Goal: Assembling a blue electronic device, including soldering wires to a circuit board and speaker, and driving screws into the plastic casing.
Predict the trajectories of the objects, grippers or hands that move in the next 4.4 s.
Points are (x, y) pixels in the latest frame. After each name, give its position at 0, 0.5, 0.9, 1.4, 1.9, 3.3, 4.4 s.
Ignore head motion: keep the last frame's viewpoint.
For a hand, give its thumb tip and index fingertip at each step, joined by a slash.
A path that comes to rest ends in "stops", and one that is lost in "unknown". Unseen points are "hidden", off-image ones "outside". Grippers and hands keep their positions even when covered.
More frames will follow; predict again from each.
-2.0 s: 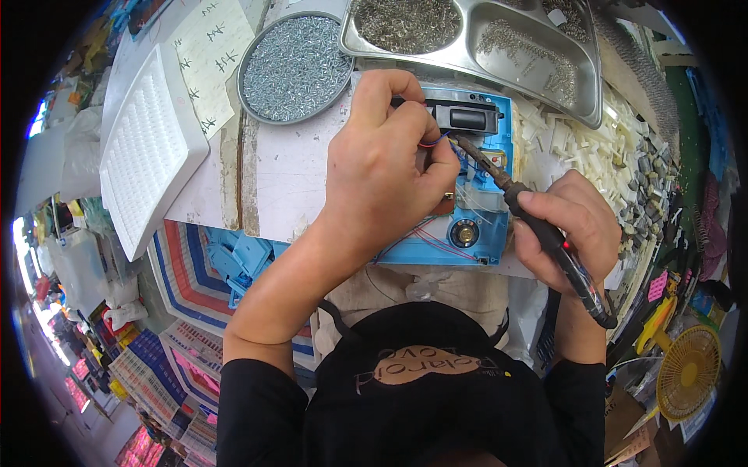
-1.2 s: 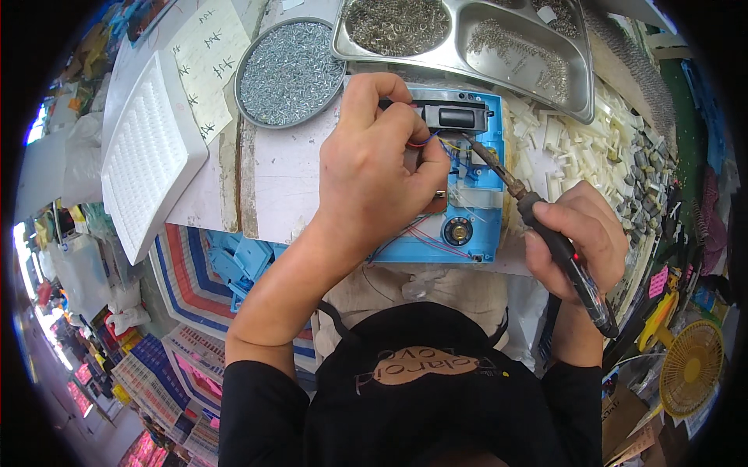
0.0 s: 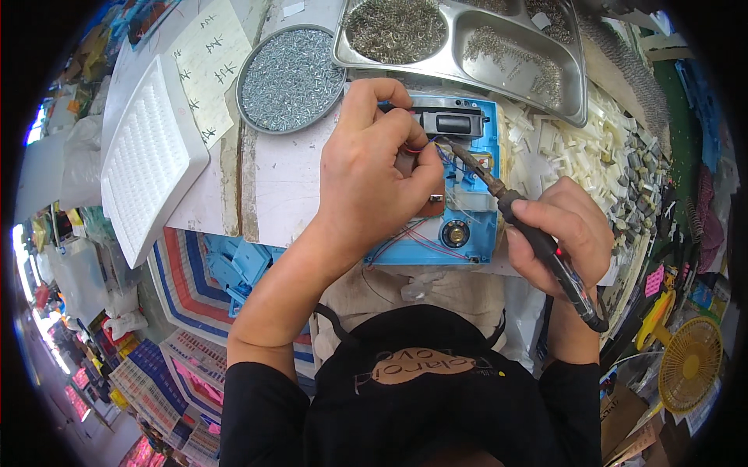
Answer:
black soldering iron: (531, 228) (526, 227) (529, 231) (531, 231) (527, 229) (550, 246) (563, 247)
left hand: (425, 147)/(416, 146) (425, 148)/(416, 147) (425, 149)/(419, 148) (421, 145)/(416, 144) (422, 145)/(418, 145) (373, 143)/(377, 137) (389, 133)/(386, 124)
right hand: (509, 221)/(518, 200) (506, 216)/(510, 195) (507, 220)/(516, 199) (511, 224)/(519, 202) (507, 220)/(512, 201) (538, 218)/(557, 207) (544, 223)/(570, 216)

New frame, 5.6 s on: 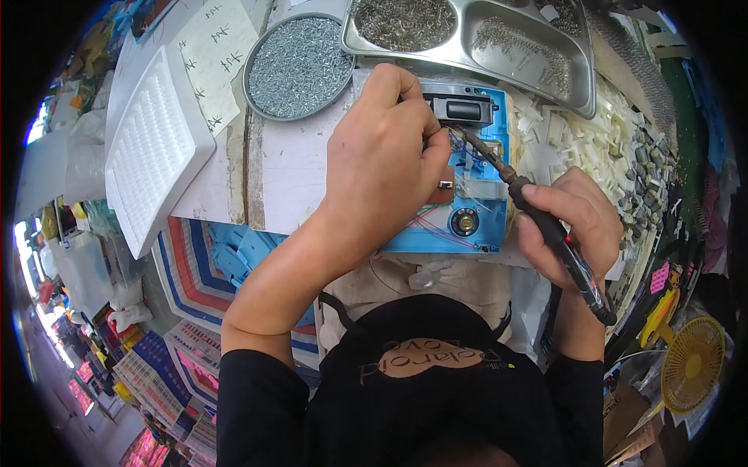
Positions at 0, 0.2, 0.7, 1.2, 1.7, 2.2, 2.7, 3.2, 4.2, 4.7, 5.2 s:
black soldering iron: (542, 217) (541, 217) (554, 197) (496, 165) (549, 215) (532, 211) (532, 211) (543, 215) (587, 204) (577, 270) (555, 256)
thin coloured circuit wires: (451, 131) (450, 132) (447, 132) (444, 134) (449, 135) (449, 132) (449, 132) (451, 133) (421, 125) stops
thin speaker wire: hidden hidden hidden hidden hidden hidden hidden hidden (480, 166) (464, 205) (461, 207)
left hand: (433, 133)/(424, 130) (432, 134)/(423, 131) (428, 141)/(426, 133) (431, 146)/(425, 135) (432, 135)/(422, 129) (433, 134)/(424, 129) (432, 134)/(425, 129) (429, 136)/(425, 133) (469, 173)/(467, 162) (451, 205)/(459, 197) (445, 204)/(456, 196)
right hand: (520, 212)/(530, 186) (520, 212)/(528, 186) (524, 215)/(552, 176) (457, 175)/(473, 130) (535, 222)/(551, 187) (514, 207)/(520, 180) (515, 205)/(520, 180) (527, 214)/(539, 188) (560, 214)/(583, 173) (573, 282)/(578, 251) (548, 266)/(547, 237)

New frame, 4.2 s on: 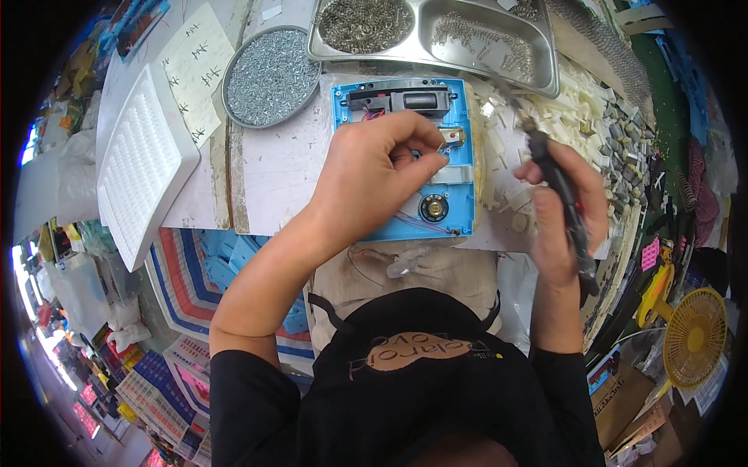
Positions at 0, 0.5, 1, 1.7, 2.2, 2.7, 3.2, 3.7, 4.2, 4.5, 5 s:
black soldering iron: (554, 177) (551, 245) (527, 233) (524, 229) (551, 232) (555, 232) (543, 231) (526, 232) (571, 240) (689, 276) (691, 227)
thin speaker wire: (444, 154) (432, 193) (429, 194) (430, 194) (433, 192) (445, 185) (437, 190) (433, 194) (431, 194) stops
left hand: (435, 162)/(432, 151) (420, 194)/(426, 185) (415, 194)/(423, 184) (417, 197)/(422, 184) (416, 196)/(423, 185) (416, 197)/(431, 186) (419, 195)/(428, 188) (420, 195)/(426, 187) (418, 195)/(423, 186) (402, 189)/(406, 180) (398, 193)/(406, 182)
right hand: (527, 190)/(545, 148) (549, 257)/(550, 225) (521, 244)/(516, 215) (516, 238)/(511, 212) (543, 241)/(541, 210) (552, 242)/(552, 209) (539, 241)/(536, 211) (518, 240)/(515, 215) (572, 250)/(574, 219) (693, 275)/(694, 277) (689, 209)/(684, 207)

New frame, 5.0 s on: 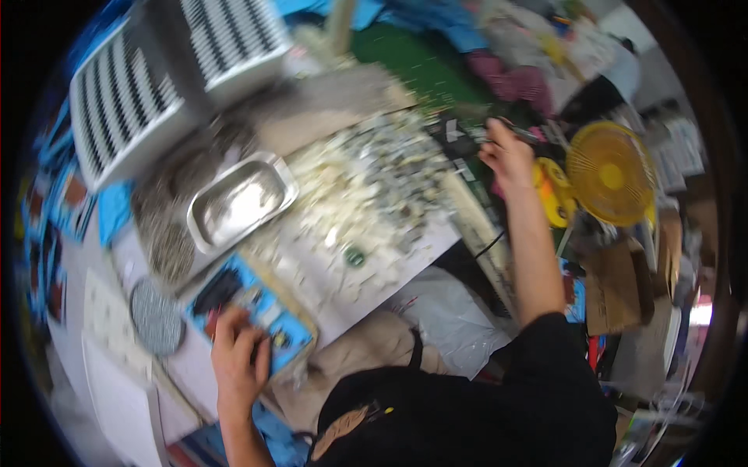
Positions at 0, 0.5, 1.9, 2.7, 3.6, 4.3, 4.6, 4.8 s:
left hand: (264, 341)/(259, 333) (264, 341)/(249, 329) (254, 322)/(254, 300) (256, 317)/(251, 301) (244, 299)/(233, 290) (244, 302)/(228, 287) (250, 308)/(233, 294) (250, 307)/(234, 292)
right hand: (492, 122)/(492, 124) (304, 327)/(295, 316) (264, 283)/(277, 274) (268, 279)/(279, 270) (413, 49)/(405, 45) (363, 33)/(366, 32) (356, 28)/(367, 23) (364, 32)/(374, 24)

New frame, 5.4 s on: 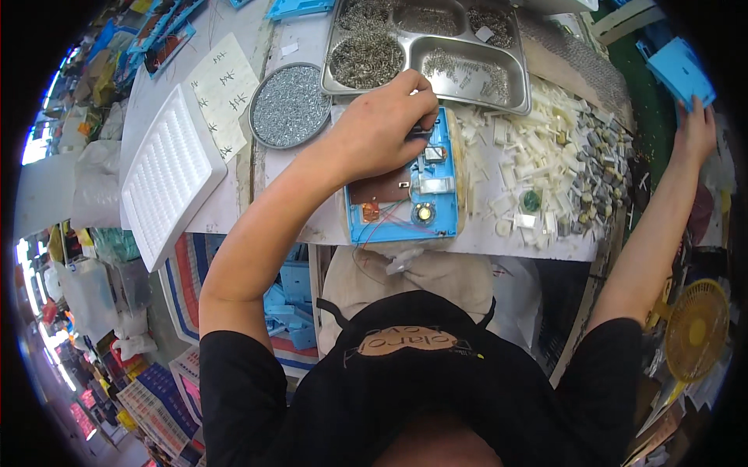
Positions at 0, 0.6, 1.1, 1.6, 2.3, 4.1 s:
blue plastic back cover: (680, 72) (464, 123) (412, 169) (401, 174) (402, 172) (395, 168)
left hand: (419, 138)/(424, 121) (422, 149)/(410, 98) (378, 188)/(361, 131) (366, 199)/(351, 148) (371, 200)/(358, 150) (383, 255)/(376, 259)

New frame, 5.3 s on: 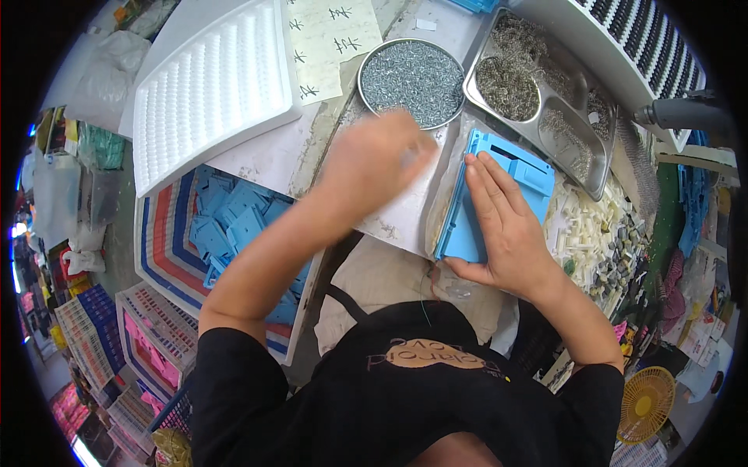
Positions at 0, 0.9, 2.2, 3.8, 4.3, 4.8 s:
left hand: (427, 157)/(427, 136) (399, 87)/(387, 87) (477, 160)/(462, 150) (508, 246)/(514, 244) (419, 92)/(412, 86) (402, 73)/(387, 69)
right hand: (457, 255)/(471, 166) (501, 101)/(508, 87) (416, 75)/(419, 65) (565, 234)/(570, 218) (668, 199)/(678, 189) unknown

